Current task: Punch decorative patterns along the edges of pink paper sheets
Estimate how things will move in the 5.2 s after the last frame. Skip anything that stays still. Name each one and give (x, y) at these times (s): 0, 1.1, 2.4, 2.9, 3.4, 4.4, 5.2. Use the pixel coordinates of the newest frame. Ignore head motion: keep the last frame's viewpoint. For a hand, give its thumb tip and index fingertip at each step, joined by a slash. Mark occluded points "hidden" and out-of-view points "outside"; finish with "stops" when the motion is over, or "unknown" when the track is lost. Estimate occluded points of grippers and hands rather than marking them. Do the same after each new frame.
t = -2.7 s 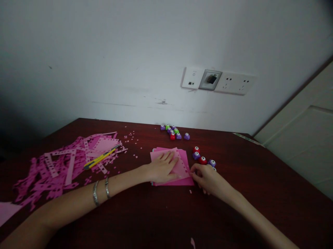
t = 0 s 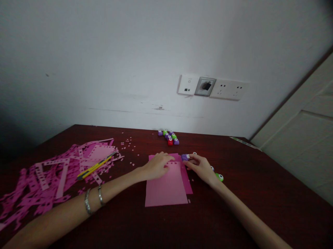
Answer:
light pink paper sheet: (165, 182) (165, 187) stops
purple craft punch: (185, 158) (186, 168) (184, 169) (184, 169) (184, 169) (184, 170) (183, 172)
left hand: (169, 167)/(176, 160) (171, 166)/(173, 161) (171, 167)/(174, 161) (171, 167)/(174, 161) (170, 168)/(173, 162) (170, 168)/(173, 162) (179, 207)/(173, 179)
right hand: (184, 161)/(183, 159) (188, 172)/(185, 169) (186, 173)/(184, 170) stops

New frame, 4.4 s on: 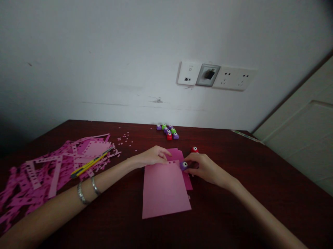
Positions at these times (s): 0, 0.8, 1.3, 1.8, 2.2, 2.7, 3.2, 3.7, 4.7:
left hand: (169, 164)/(172, 158) (178, 204)/(173, 175) unknown
right hand: (185, 169)/(183, 166) (185, 171)/(182, 166) (187, 170)/(184, 166) (187, 171)/(183, 165) (185, 162)/(191, 173) (182, 164)/(191, 176) (181, 167)/(189, 175) (181, 169)/(188, 174) (184, 171)/(180, 166)

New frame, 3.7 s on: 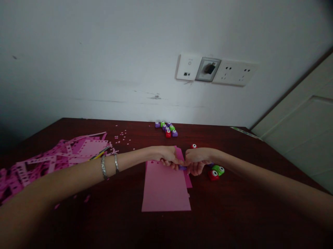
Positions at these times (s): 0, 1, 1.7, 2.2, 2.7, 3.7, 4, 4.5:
purple craft punch: (182, 167) (182, 166) (195, 165) (195, 167) stops
red craft punch: (168, 134) (168, 134) (168, 134) (168, 134) (168, 135) (176, 139) (180, 147) (182, 148)
right hand: (181, 167)/(188, 172) (184, 169)/(180, 164) (197, 167)/(195, 165) (197, 165)/(191, 158) unknown

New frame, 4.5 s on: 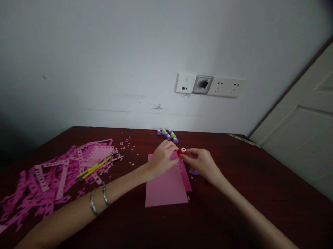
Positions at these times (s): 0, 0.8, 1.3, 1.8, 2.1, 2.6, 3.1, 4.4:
light pink paper sheet: (165, 183) (165, 183) (167, 183) (167, 182) (167, 179) (168, 177) (170, 176) (169, 182)
red craft punch: (182, 152) (182, 158) (184, 164) (188, 164) (186, 164) (186, 162) (187, 163) (182, 167)
left hand: (181, 157)/(181, 152) (162, 171)/(160, 162) (162, 170)/(161, 163) (161, 163)/(161, 163) (162, 162)/(162, 162) (162, 160)/(161, 161) (163, 161)/(163, 161) (173, 182)/(170, 159)
right hand: (181, 155)/(181, 156) (183, 159)/(182, 162) (185, 167)/(186, 172) (189, 168)/(187, 167) (189, 167)/(187, 164) (190, 167)/(187, 164) (191, 167)/(187, 164) (186, 170)/(182, 167)

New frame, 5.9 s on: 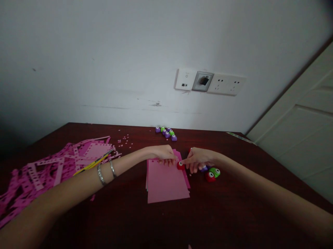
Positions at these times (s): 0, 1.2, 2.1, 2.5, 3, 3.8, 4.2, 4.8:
left hand: (179, 161)/(173, 167) (180, 168)/(175, 170) (176, 168)/(175, 170) (176, 168)/(175, 170) (176, 168)/(175, 171) (182, 165)/(174, 167) (179, 180)/(175, 160) (178, 185)/(173, 162)
right hand: (181, 162)/(187, 170) (181, 167)/(182, 169) (179, 167)/(184, 169) (182, 167)/(184, 169) (180, 167)/(184, 170) (178, 165)/(186, 173) (182, 164)/(188, 166) (183, 168)/(180, 165)

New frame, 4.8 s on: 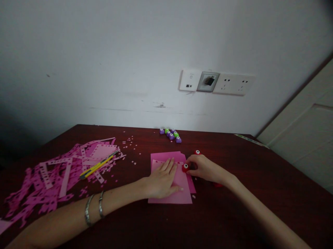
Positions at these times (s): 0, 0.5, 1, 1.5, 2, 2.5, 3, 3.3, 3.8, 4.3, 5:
red craft punch: (185, 168) (186, 167) (191, 165) (194, 164) stops
purple craft punch: (162, 131) (162, 131) (162, 131) (162, 131) (162, 131) (161, 131) (169, 132) (179, 152) (183, 162) (193, 171) (193, 171)
left hand: (183, 189)/(178, 164) (183, 189)/(178, 165) (184, 189)/(177, 165) (183, 189)/(177, 165) (164, 138)/(162, 131) (164, 134)/(161, 134) (168, 134)/(167, 132) (179, 157)/(178, 152) (183, 169)/(184, 161) (172, 167)/(170, 160) (174, 167)/(171, 163)
right hand: (188, 171)/(185, 168) (189, 171)/(187, 169) (195, 168)/(192, 166) (197, 167)/(195, 164) (196, 160)/(195, 159) (194, 161)/(192, 163) (193, 157)/(190, 156) (189, 162)/(185, 150) (187, 168)/(183, 162) (195, 175)/(194, 172) (195, 176)/(193, 173)

